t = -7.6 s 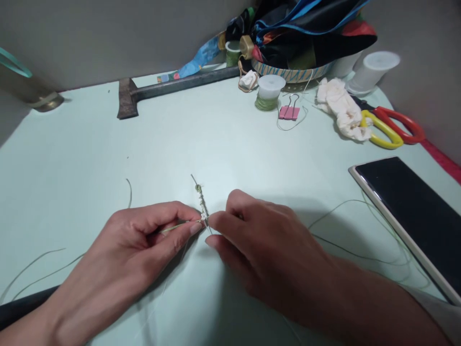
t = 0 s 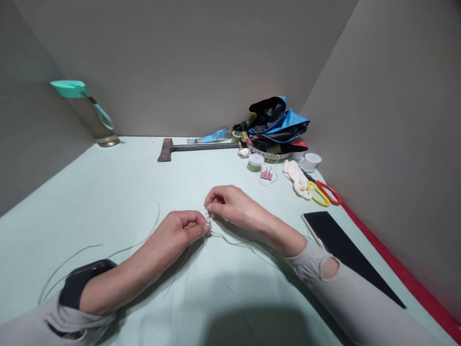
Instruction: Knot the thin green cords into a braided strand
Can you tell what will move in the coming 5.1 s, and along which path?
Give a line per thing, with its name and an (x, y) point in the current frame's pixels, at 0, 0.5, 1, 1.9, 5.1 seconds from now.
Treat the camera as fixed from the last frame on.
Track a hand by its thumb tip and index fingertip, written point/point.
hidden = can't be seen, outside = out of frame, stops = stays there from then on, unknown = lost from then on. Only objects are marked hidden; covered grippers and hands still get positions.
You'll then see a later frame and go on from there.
green and white braided cord strand: (209, 221) (207, 218) (223, 259) (223, 248) (209, 242)
left hand: (212, 227)/(206, 236) (214, 231)/(205, 246) (228, 274)/(219, 295) (210, 271)/(202, 265) (215, 265)/(203, 271)
right hand: (210, 209)/(207, 211) (207, 204)/(208, 205) (211, 281)/(227, 261) (220, 259)/(232, 257) (225, 283)/(235, 299)

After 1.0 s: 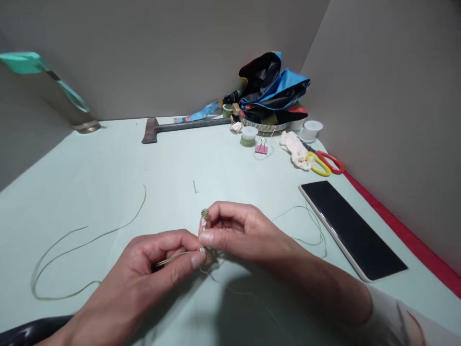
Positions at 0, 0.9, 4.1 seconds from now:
green and white braided cord strand: (204, 234) (207, 223) (190, 219)
left hand: (210, 248)/(204, 270) (192, 247)/(188, 242) (197, 241)/(188, 248)
right hand: (181, 255)/(207, 235) (199, 233)/(214, 230) (208, 257)/(216, 272)

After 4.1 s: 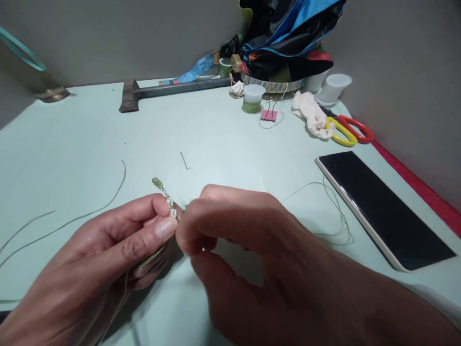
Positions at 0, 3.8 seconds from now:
green and white braided cord strand: (169, 201) (182, 203)
right hand: (194, 252)/(202, 278) (188, 229)/(208, 238)

